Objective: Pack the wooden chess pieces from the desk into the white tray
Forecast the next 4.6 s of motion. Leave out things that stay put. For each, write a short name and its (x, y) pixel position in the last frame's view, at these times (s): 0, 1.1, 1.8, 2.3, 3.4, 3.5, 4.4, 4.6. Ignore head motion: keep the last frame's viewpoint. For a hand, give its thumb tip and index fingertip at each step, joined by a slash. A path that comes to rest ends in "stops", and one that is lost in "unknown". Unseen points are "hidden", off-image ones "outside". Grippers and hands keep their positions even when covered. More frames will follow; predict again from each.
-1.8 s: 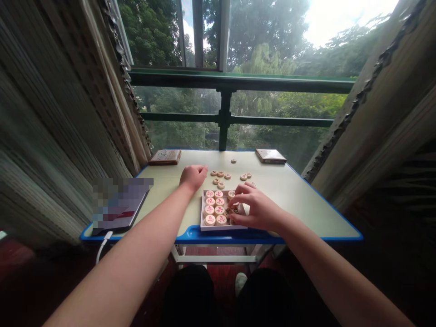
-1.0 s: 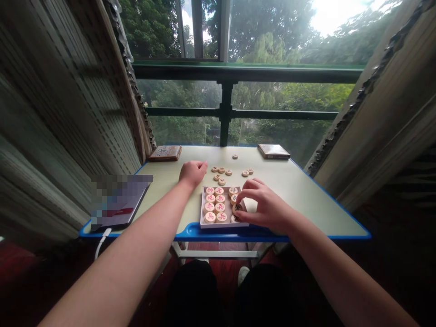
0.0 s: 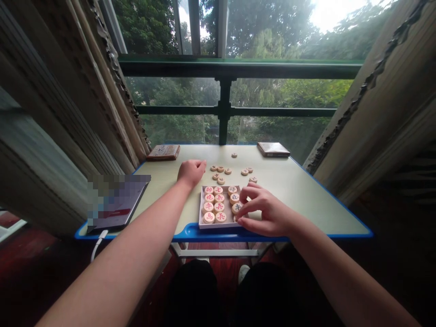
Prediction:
wooden chess piece with black horse character: (228, 171) (228, 171) (228, 171) (237, 174) (237, 176) (237, 177) (237, 197) (239, 211)
left hand: (205, 160)/(204, 171) (209, 169)/(216, 168) (208, 170)/(217, 168) (205, 170)/(215, 171) (205, 169)/(212, 171) stops
right hand: (239, 220)/(239, 221) (252, 172)/(249, 167) (240, 172)/(234, 167) (242, 173)/(235, 172) (240, 179)/(235, 177) (238, 179)/(236, 177) (242, 210)/(235, 200) (246, 217)/(238, 208)

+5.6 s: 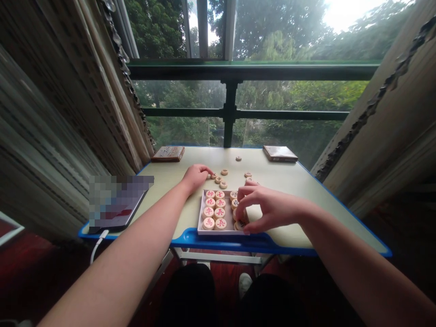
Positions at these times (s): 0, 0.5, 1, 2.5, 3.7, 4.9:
right hand: (246, 232)/(239, 223) (245, 226)/(240, 224) (242, 215)/(235, 212) (243, 186)/(237, 188) (252, 174)/(247, 174) (258, 173)/(255, 172)

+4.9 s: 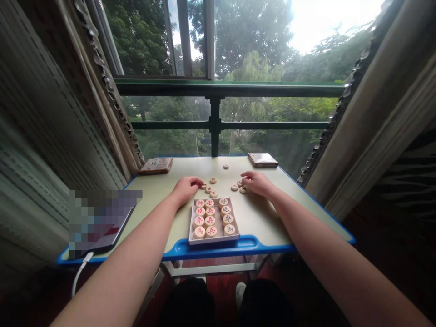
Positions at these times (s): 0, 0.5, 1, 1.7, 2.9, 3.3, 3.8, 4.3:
round wooden chess piece: (234, 187) (234, 187) (234, 187) (224, 192) stops
round wooden chess piece: (243, 190) (242, 189) hidden hidden hidden (241, 190) (242, 190) (235, 185)
left hand: (199, 185)/(204, 184) (198, 184)/(203, 184) (199, 184)/(204, 177) (205, 185)/(209, 185) (210, 191)/(207, 184) (210, 192)/(207, 188) (203, 186)/(208, 184) (197, 186)/(205, 180)
right hand: (244, 179)/(241, 178) (242, 189)/(245, 188) (235, 185)/(231, 177) (231, 188)/(225, 189) (230, 186)/(228, 182) (239, 186)/(235, 183) (244, 194)/(239, 191) (234, 188)/(231, 184)

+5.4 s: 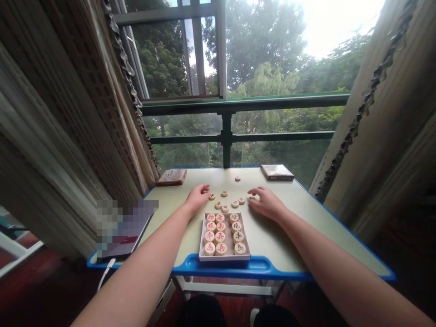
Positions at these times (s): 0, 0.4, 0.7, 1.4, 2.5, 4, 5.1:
left hand: (212, 194)/(212, 187) (219, 187)/(218, 185) (224, 199)/(227, 190) (219, 197)/(222, 195) (214, 199)/(221, 189) stops
right hand: (250, 198)/(248, 194) (241, 200)/(238, 198) (242, 202)/(237, 197) (241, 203)/(237, 197) (257, 203)/(250, 194) (252, 202)/(249, 200) (245, 250)/(240, 250)

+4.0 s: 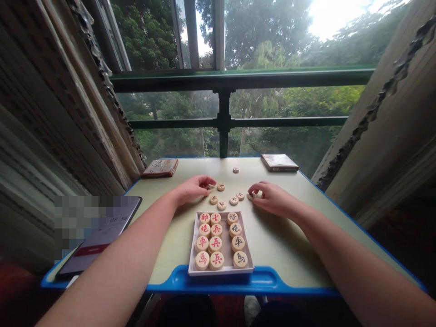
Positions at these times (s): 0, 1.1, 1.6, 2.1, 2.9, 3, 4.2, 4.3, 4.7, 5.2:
wooden chess piece with black horse character: (240, 260) (240, 260) (255, 241) (241, 259) (241, 263) (240, 259) hidden hidden (242, 259) (242, 259)
right hand: (253, 197)/(249, 195) (247, 267)/(241, 265) (255, 247)/(249, 236) (241, 264)/(233, 262) (241, 273)/(232, 264) (243, 269)/(230, 263) (235, 267)/(233, 266) (235, 267)/(232, 265) (238, 186)/(233, 187) (233, 175)/(234, 172)

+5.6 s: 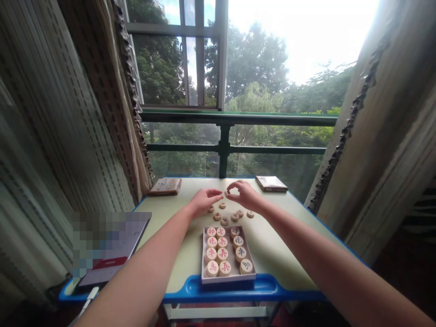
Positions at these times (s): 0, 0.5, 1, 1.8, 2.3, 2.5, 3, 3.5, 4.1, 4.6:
round wooden chess piece: (227, 193) (228, 198) (229, 219) (227, 231) (227, 232) (228, 234) (228, 233) (229, 236) hidden hidden
left hand: (224, 198)/(224, 195) (228, 198)/(230, 199) (226, 207)/(228, 202) (221, 230)/(225, 230) (220, 230)/(224, 229) (220, 230)/(224, 230) (220, 227)/(222, 227) (218, 231)/(222, 231) (220, 229)/(222, 230) (220, 228)/(222, 228)
right hand: (228, 195)/(228, 192) (231, 204)/(229, 195) (231, 222)/(228, 217) (231, 235)/(226, 231) (231, 236)/(226, 232) (230, 239)/(226, 234) (230, 239)/(226, 232) (228, 239)/(226, 230) (230, 237)/(228, 236) (230, 234)/(229, 239)

